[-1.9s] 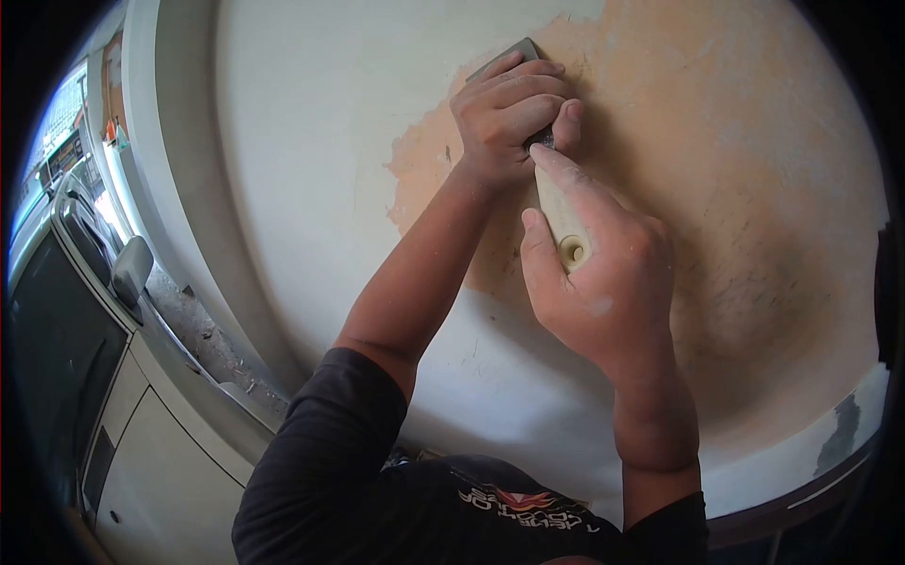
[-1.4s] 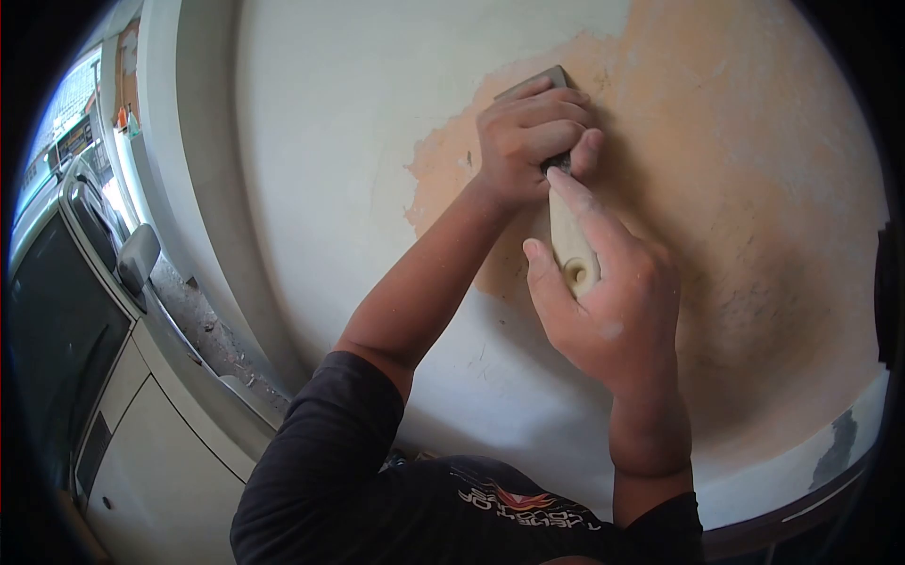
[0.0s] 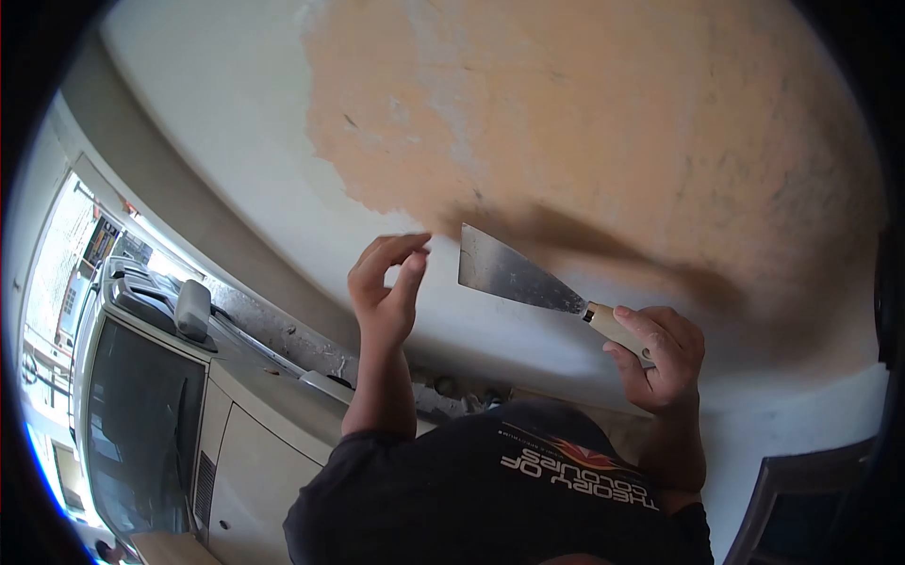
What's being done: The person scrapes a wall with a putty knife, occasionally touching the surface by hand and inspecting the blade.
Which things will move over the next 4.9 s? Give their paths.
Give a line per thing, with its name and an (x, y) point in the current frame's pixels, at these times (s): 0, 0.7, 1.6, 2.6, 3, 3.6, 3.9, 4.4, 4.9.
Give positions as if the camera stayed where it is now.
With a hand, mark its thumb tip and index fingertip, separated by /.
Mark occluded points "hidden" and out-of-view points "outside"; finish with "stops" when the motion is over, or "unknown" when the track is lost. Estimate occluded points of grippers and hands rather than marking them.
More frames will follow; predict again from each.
putty knife with cream handle: (544, 288) (669, 382) (609, 282) outside outside outside hidden (732, 43) (414, 55)
left hand: (425, 252)/(420, 236) (642, 316)/(647, 310) (441, 309)/(469, 261) (387, 126)/(339, 53) outside (459, 41)/(447, 9) (455, 109)/(447, 94) (445, 132)/(413, 98) (514, 16)/outside
right hand: (605, 342)/(618, 309) (674, 424)/(695, 400) (676, 326)/(694, 279) outside outside unknown

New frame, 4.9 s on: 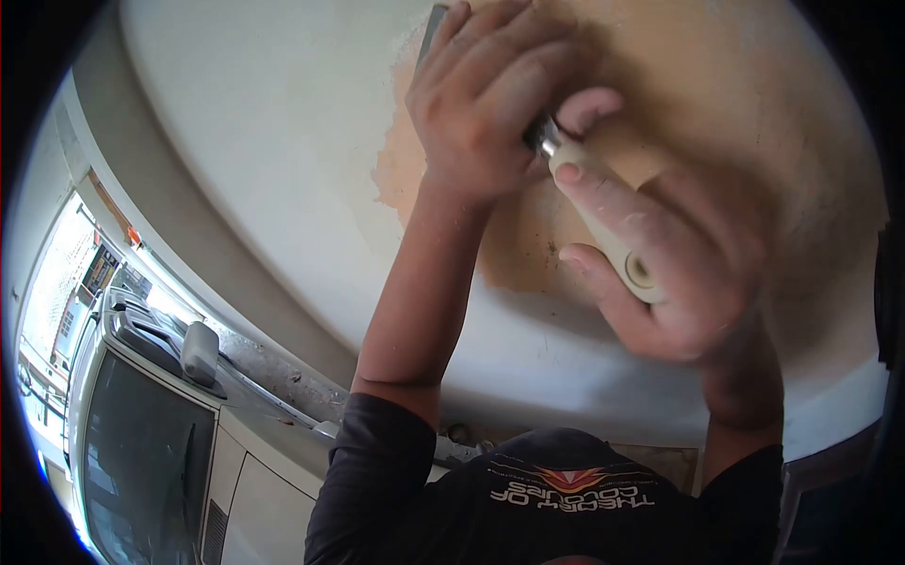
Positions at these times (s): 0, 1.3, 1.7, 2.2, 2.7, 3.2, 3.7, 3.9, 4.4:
putty knife with cream handle: (537, 130) (544, 149) (471, 212) (477, 203) (483, 198) (473, 190) (466, 196) (466, 195) (472, 200)
left hand: (621, 106)/(592, 66) (548, 96)/(493, 57) (458, 165)/(425, 149) (465, 148)/(428, 133) (461, 149)/(430, 131) (452, 151)/(423, 130) stops
right hand: (588, 233)/(579, 161) (605, 290)/(603, 247) (521, 307)/(505, 260) (523, 286)/(504, 247) (525, 272)/(514, 235) (513, 264)/(502, 229) (505, 269)/(495, 240) (510, 268)/(495, 236) (519, 272)/(506, 243)

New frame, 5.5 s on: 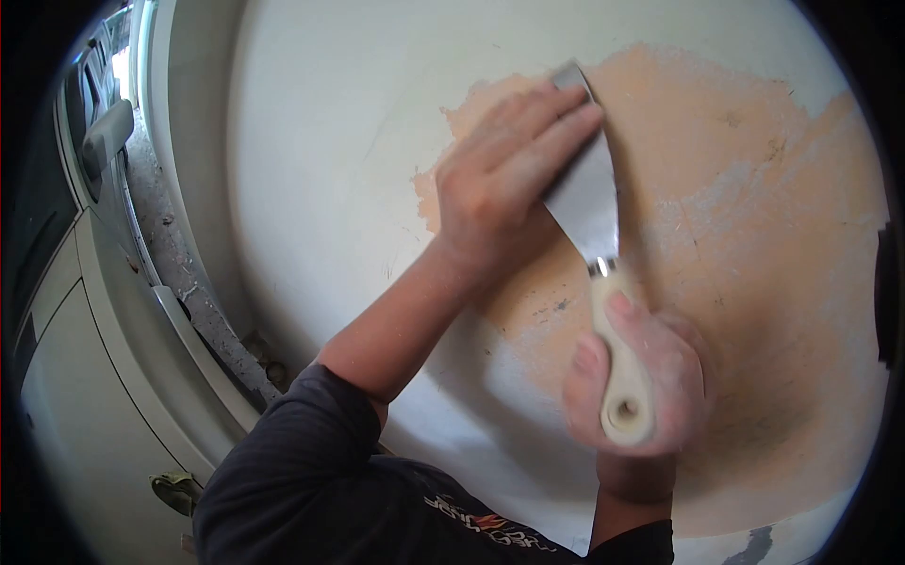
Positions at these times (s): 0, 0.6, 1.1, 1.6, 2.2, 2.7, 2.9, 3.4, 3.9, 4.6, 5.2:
putty knife with cream handle: (593, 220) (590, 223) (615, 233) (606, 216) (606, 221) (599, 219) (597, 214) (615, 231) (611, 226) (598, 212) (612, 219)
left hand: (577, 154)/(588, 106) (582, 159)/(597, 116) (600, 160)/(617, 116) (591, 147)/(603, 103) (589, 155)/(607, 111) (590, 150)/(604, 107) (586, 147)/(601, 102) (598, 159)/(614, 115) (586, 146)/(603, 102) (593, 154)/(606, 107) (601, 158)/(620, 111)
right hand: (584, 330)/(623, 298) (578, 331)/(618, 303) (604, 339)/(647, 313) (596, 330)/(642, 310) (595, 330)/(635, 303) (594, 328)/(632, 307) (585, 321)/(623, 293) (601, 334)/(642, 312) (592, 329)/(635, 305) (591, 321)/(627, 304) (595, 322)/(633, 304)

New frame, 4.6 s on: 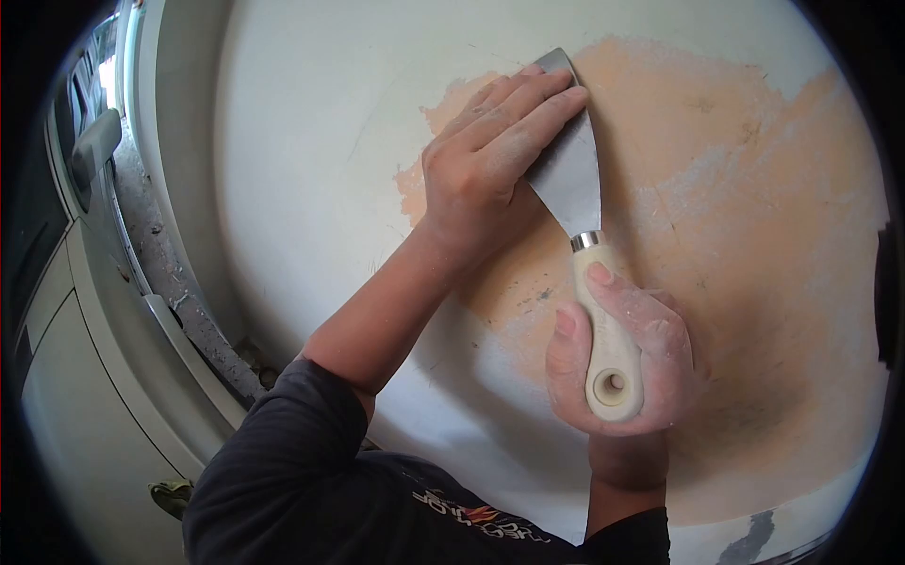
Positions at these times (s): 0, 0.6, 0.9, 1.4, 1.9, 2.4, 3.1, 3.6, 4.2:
putty knife with cream handle: (574, 196) (588, 202) stops
right hand: (572, 302)/(605, 281) (576, 302)/(611, 281) (578, 305)/(614, 280) (580, 305)/(617, 288) (581, 309)/(622, 291) (572, 300)/(604, 279) (569, 308)/(611, 278) stops

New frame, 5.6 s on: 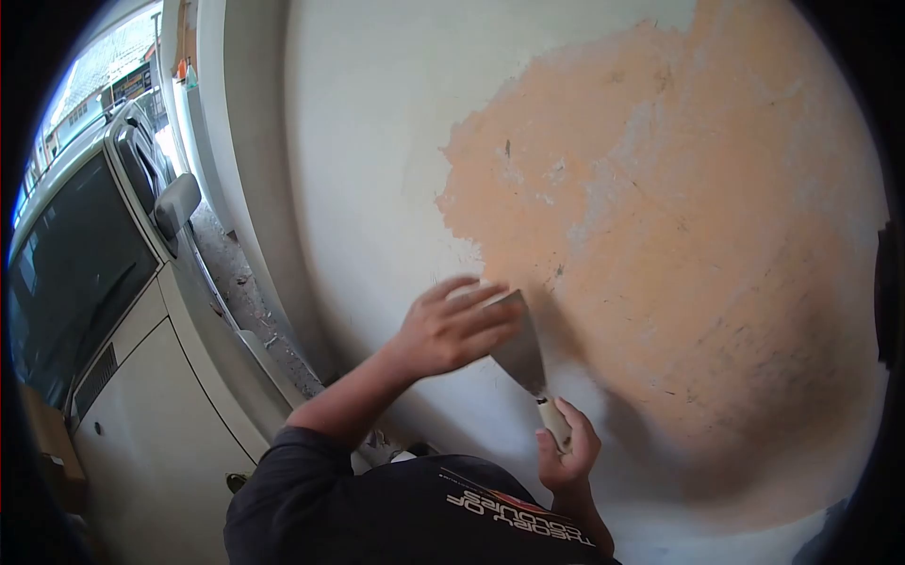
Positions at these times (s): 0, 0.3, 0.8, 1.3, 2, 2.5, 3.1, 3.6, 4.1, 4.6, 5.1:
putty knife with cream handle: (526, 364) (574, 400) (585, 460) (613, 477) (600, 474) (601, 474) (596, 480) (580, 471) (558, 468) (559, 451) (544, 445)
left hand: (495, 334)/(511, 320) (562, 278)/(578, 166) (412, 213)/(404, 200) (481, 296)/(453, 311) (593, 438)/(581, 433) (590, 467)/(612, 397) (586, 453)/(607, 402) (568, 423)/(572, 402) (537, 425)/(545, 433) (528, 381)/(576, 400) (531, 420)/(551, 396)
right hand: (537, 431)/(559, 401) (570, 466)/(594, 441) (581, 516)/(600, 495) (630, 535)/(610, 506) (611, 514)/(590, 500) (602, 520)/(595, 501) (591, 524)/(589, 504) (582, 513)/(582, 493) (560, 500)/(556, 488) (555, 480)/(550, 471) (544, 466)/(539, 464)

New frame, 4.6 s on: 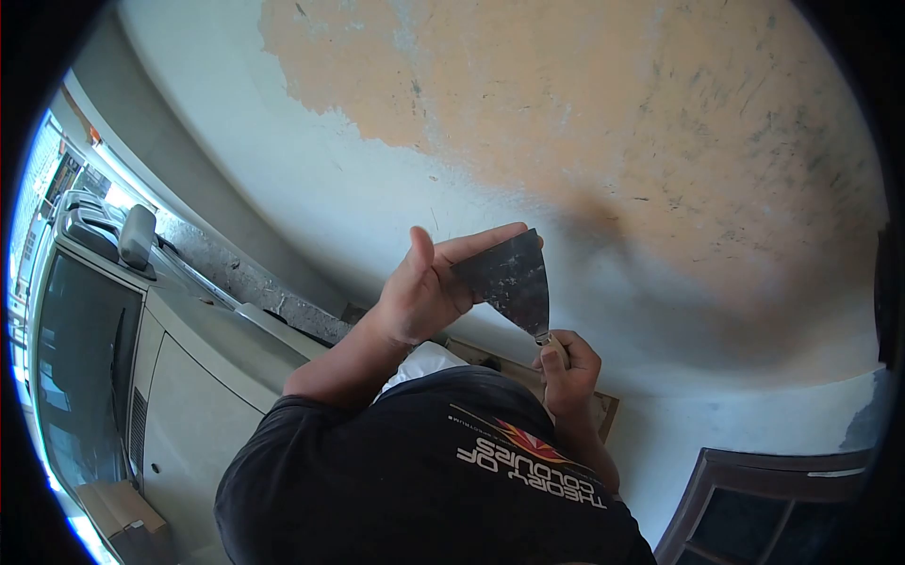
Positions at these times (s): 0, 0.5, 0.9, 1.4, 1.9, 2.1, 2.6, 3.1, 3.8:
putty knife with cream handle: (526, 307) (507, 303) (499, 318) (513, 310) (512, 314) (516, 324) (533, 350) (540, 356) (547, 370)
left hand: (420, 222)/(520, 235) (443, 270)/(479, 237) (444, 270)/(455, 272) (465, 266)/(485, 243) (463, 240)/(477, 221) (485, 253)/(492, 252) (509, 276)/(537, 301) (522, 295)/(540, 318) (507, 316)/(553, 315)
right hand: (542, 346)/(540, 334) (530, 330)/(527, 329) (524, 347)/(527, 342) (537, 343)/(534, 338) (537, 348)/(539, 345) (541, 359)/(545, 351) (554, 377)/(550, 369) (557, 386)/(565, 373) (564, 398)/(565, 386)

